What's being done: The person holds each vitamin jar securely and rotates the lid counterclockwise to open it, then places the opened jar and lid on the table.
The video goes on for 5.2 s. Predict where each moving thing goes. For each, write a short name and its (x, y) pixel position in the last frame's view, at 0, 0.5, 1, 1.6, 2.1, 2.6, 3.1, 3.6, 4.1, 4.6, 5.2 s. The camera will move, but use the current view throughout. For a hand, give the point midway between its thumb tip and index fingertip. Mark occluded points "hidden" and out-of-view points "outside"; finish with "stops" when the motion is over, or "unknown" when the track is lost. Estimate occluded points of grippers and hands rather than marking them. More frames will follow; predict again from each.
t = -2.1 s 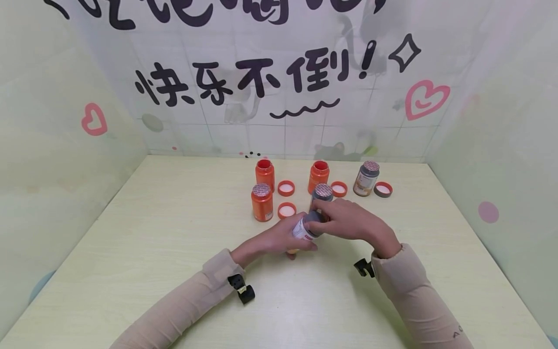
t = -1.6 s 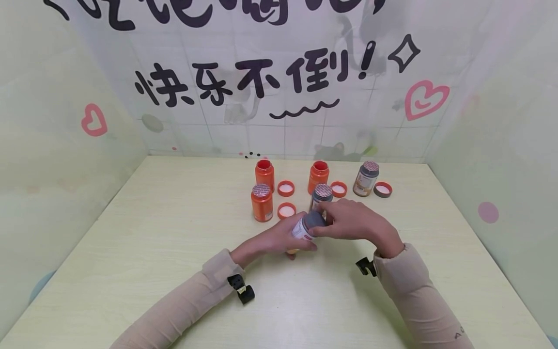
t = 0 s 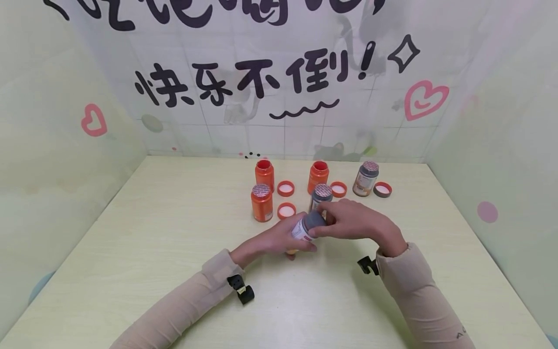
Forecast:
gray vitamin jar with white label: (300, 236) (300, 236) (301, 236) (300, 236) (300, 236) (301, 236) (300, 236) (302, 236) (334, 237) (372, 212) (376, 204)
gray lid with orange inner rim: (315, 223) (315, 223) (315, 223) (314, 224) (315, 224) (316, 224) (315, 224) (327, 214) (379, 189) (400, 179) (404, 178)
left hand: (308, 236) (308, 236) (308, 236) (308, 236) (308, 235) (308, 235) (308, 236) (308, 237) (334, 233) (372, 207) (371, 201)
right hand: (306, 228) (302, 225) (305, 225) (306, 226) (301, 223) (309, 228) (301, 224) (314, 221) (366, 189) (386, 177) (390, 173)

